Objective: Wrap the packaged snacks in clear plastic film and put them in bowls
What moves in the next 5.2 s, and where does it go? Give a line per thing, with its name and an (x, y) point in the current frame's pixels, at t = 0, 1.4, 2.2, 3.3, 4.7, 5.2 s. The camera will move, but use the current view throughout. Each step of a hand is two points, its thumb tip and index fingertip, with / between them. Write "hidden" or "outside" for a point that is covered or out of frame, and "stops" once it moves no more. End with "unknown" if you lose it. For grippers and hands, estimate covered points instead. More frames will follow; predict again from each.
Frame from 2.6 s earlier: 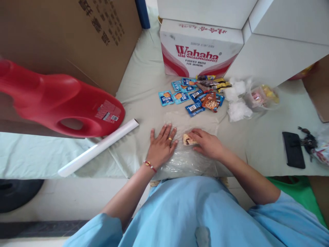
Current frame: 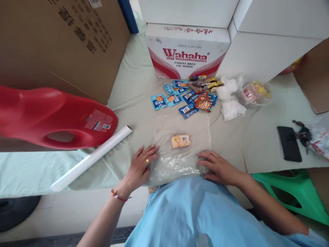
pale orange snack packet: (180, 141) (183, 142) (179, 141) (177, 134) (268, 80) (261, 86)
clear plastic film sheet: (181, 148) (174, 136) (184, 141) (176, 134) (266, 81) (261, 86)
left hand: (148, 167)/(160, 156) (181, 143)/(184, 139) (171, 139)/(171, 140) (180, 153)/(185, 142) (167, 158)/(168, 156) (168, 159)/(171, 158)
right hand: (204, 177)/(197, 164) (178, 125)/(177, 125) (185, 153)/(175, 146) (177, 132)/(177, 132) (282, 71)/(275, 77) (249, 89)/(248, 89)

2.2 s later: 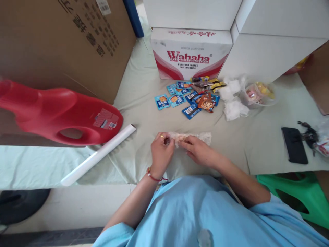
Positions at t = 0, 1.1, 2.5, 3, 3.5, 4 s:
pale orange snack packet: (182, 140) (179, 134) (271, 80) (265, 86) (257, 94) (257, 94)
clear plastic film sheet: (186, 140) (178, 134) (270, 81) (264, 86) (257, 93) (257, 93)
left hand: (173, 138)/(174, 139) (183, 153)/(187, 141) (169, 157)/(171, 155) (171, 158)/(174, 157) stops
right hand: (187, 152)/(177, 145) (180, 131)/(180, 131) (286, 71)/(279, 78) (253, 89)/(251, 90) (254, 105)/(249, 102) (246, 103)/(241, 100)

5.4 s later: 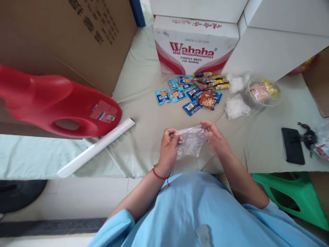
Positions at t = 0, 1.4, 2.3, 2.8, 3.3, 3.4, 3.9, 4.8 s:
clear plastic film sheet: (191, 141) (192, 139) (190, 144) (186, 142) (195, 135) (195, 135) (186, 140) (194, 136)
left hand: (179, 132)/(176, 134) (172, 134)/(170, 135) (169, 132)/(170, 139) (178, 135)/(178, 141) (188, 143)/(184, 142) (186, 141)/(182, 143) (155, 143)/(152, 146) (174, 122)/(175, 131)
right hand: (204, 132)/(200, 127) (208, 128)/(206, 126) (200, 146)/(194, 147) (196, 141)/(191, 142) (184, 135)/(186, 140) (181, 139)/(184, 141) (210, 146)/(212, 150) (215, 123)/(213, 127)

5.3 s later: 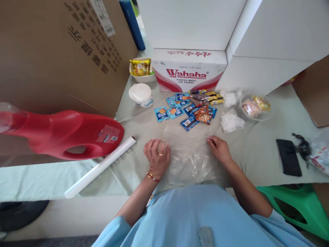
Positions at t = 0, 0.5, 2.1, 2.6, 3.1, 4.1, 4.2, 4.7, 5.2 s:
white paper cup with blue print: (141, 95) (141, 95) (191, 137) (191, 138) (191, 136) (191, 136) (194, 137) outside (298, 76)
crumpled wad of white film: hidden hidden hidden (191, 137) (205, 125) (230, 103) stops
left hand: (168, 146)/(166, 141) (172, 147)/(170, 135) (183, 149)/(190, 144) (177, 152)/(180, 139) (176, 153)/(182, 137) (173, 155)/(172, 142) (172, 154)/(172, 141) (171, 154)/(171, 140) (172, 151)/(171, 137)
right hand: (208, 140)/(206, 141) (217, 134)/(215, 133) (175, 172)/(170, 173) (193, 142)/(189, 132) (185, 139)/(183, 135) (203, 148)/(196, 147) (205, 147)/(198, 148) outside (242, 118)/(244, 114)

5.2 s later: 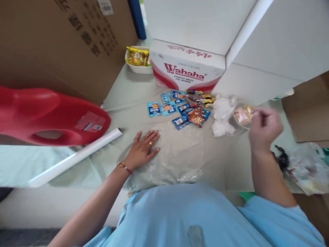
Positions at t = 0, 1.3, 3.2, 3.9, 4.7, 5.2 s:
pale orange snack packet: (242, 116) (242, 116) (258, 113) stops
clear plastic bowl with snacks: (244, 117) (244, 117) (262, 114) stops
white plastic bowl: (139, 62) (139, 71) hidden (254, 145) (247, 150) (247, 150)
yellow cake packet: hidden hidden (183, 112) (183, 112) (181, 113) (185, 136)
left hand: (158, 149)/(160, 135) (146, 83)/(143, 83) unknown
right hand: (231, 125)/(233, 121) (216, 155)/(213, 151) (256, 126)/(259, 122) (254, 169)/(251, 166) (189, 116)/(182, 109) (190, 134)/(186, 137)

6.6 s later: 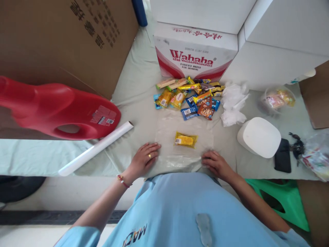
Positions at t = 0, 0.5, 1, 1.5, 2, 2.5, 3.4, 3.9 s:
clear plastic film sheet: (185, 143) (184, 132) (183, 132) (183, 129) (183, 135) (182, 138) (185, 140) (183, 133)
left hand: (155, 158)/(159, 157) (158, 126)/(156, 125) (181, 149)/(190, 145) (183, 143)/(189, 139) (180, 143)/(185, 140) (164, 131)/(166, 126) (167, 137)/(164, 132) (193, 148)/(194, 138)
right hand: (206, 165)/(202, 165) (211, 133)/(209, 132) (192, 121)/(189, 115) (191, 119)/(191, 118) (189, 146)/(185, 146) (187, 148)/(178, 146) (190, 148)/(182, 145) (193, 148)/(186, 143)

